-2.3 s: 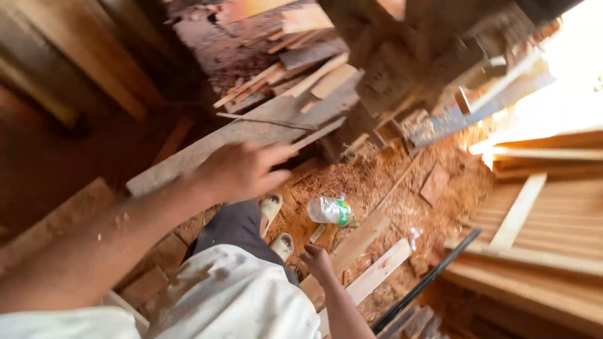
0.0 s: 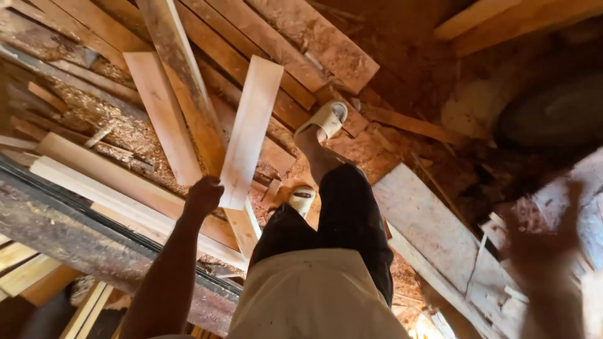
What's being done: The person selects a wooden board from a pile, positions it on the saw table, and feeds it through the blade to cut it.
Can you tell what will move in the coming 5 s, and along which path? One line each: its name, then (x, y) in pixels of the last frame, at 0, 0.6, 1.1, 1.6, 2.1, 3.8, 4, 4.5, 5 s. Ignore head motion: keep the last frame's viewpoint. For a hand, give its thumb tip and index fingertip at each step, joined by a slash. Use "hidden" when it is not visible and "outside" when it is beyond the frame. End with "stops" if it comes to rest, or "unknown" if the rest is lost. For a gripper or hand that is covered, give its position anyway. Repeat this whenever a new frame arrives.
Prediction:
pale wide wooden board: (252, 132) (252, 132) (252, 132) (252, 132) (252, 132) (245, 143) (267, 115) (297, 55) (405, 26)
left hand: (220, 187)/(219, 184) (158, 94)/(158, 86) outside unknown
right hand: (519, 228)/(531, 197) (407, 209)/(408, 206) (366, 121)/(373, 128) (331, 37)/(343, 40) outside (261, 84)/(246, 67) (290, 62)/(297, 50) (340, 13)/(345, 9) (388, 8)/(394, 52)

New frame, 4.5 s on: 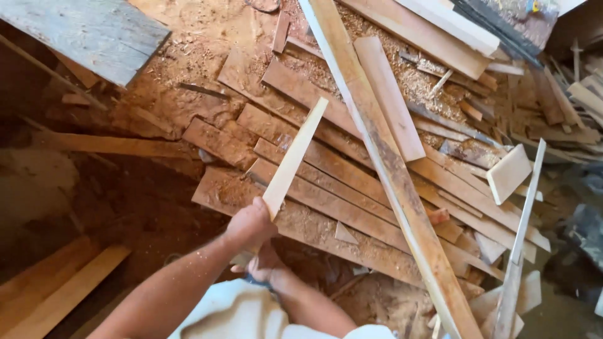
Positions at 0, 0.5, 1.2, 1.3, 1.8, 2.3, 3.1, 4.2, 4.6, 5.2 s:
pale wide wooden board: (285, 174) (180, 223) outside outside outside outside outside outside outside outside
left hand: (271, 224)/(258, 209) (97, 288)/(101, 273) outside outside outside outside outside outside outside outside
right hand: (250, 223)/(243, 228) (198, 240)/(175, 200) outside outside outside outside outside outside outside outside

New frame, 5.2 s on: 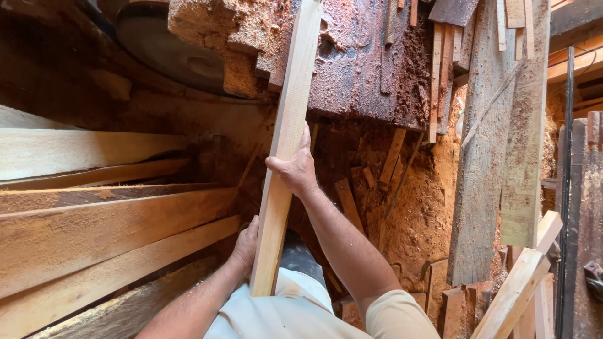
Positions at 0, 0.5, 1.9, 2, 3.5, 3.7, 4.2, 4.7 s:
pale wide wooden board: (287, 143) (287, 140) (294, 195) (294, 192) (326, 151) (352, 127) (455, 75) (448, 91)
left hand: (259, 217)/(276, 230) (260, 214)/(275, 227) (255, 250)/(260, 250) (261, 260)/(253, 249) (267, 255)/(247, 231) (298, 227)/(277, 210) (424, 137)/(405, 125) (259, 24)/(254, 28)
right hand: (266, 158)/(306, 119) (268, 155)/(307, 117) (315, 192)/(320, 168) (319, 184)/(312, 171) (366, 134)/(366, 133) (334, 177)/(311, 185) (430, 160)/(408, 169) (435, 158)/(429, 173)

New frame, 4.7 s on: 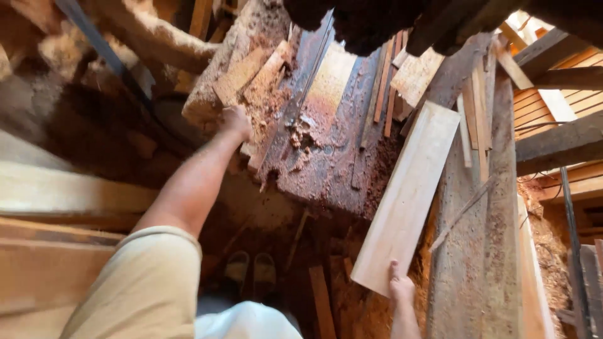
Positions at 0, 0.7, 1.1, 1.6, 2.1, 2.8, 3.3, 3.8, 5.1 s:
pale wide wooden board: (407, 196) (398, 195) (398, 195) (398, 195) (398, 195) (398, 195) (398, 195) (398, 195) (383, 212)
thin narrow wooden strip: (267, 72) (271, 62) (240, 60) (231, 98) (265, 114) (272, 128) (274, 122) (284, 112) (284, 112)
left hand: (247, 120)/(244, 123) (256, 81)/(248, 87) (235, 103)/(234, 108) (231, 144)/(232, 145) (257, 147)/(257, 150) (257, 143)/(257, 142) (257, 152)/(258, 145) (203, 206)/(207, 196) (357, 274)/(337, 254)
right hand: (396, 260)/(394, 275) (386, 279)/(402, 283) (313, 252)/(324, 246) (246, 165)/(265, 164) (257, 173)/(270, 175) (242, 173)/(256, 165) (261, 162)/(274, 152) (244, 163)/(262, 157) (361, 278)/(340, 274)

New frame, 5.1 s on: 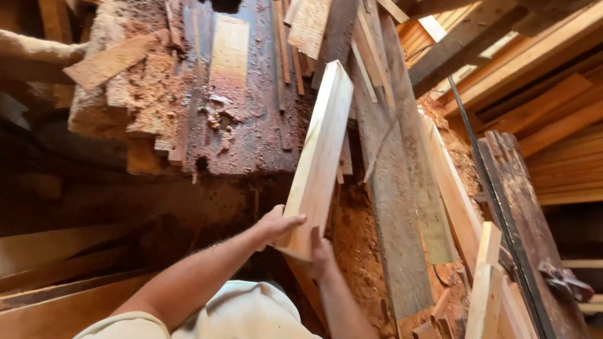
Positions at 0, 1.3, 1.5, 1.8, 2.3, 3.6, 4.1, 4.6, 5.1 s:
pale wide wooden board: (316, 160) (275, 212) (276, 210) (261, 212) (222, 243) (190, 226) (191, 217) stops
left hand: (305, 217)/(286, 210) (207, 315)/(206, 274) (213, 301)/(209, 265) (193, 302)/(197, 267) (174, 326)/(195, 338) (157, 312)/(181, 332) (159, 301)/(183, 320) stops
right hand: (311, 220)/(296, 226) (361, 140)/(362, 142) (319, 189)/(304, 189) (290, 199)/(257, 200) (187, 256)/(207, 240) (144, 258)/(189, 211) (147, 246)/(192, 202) stops

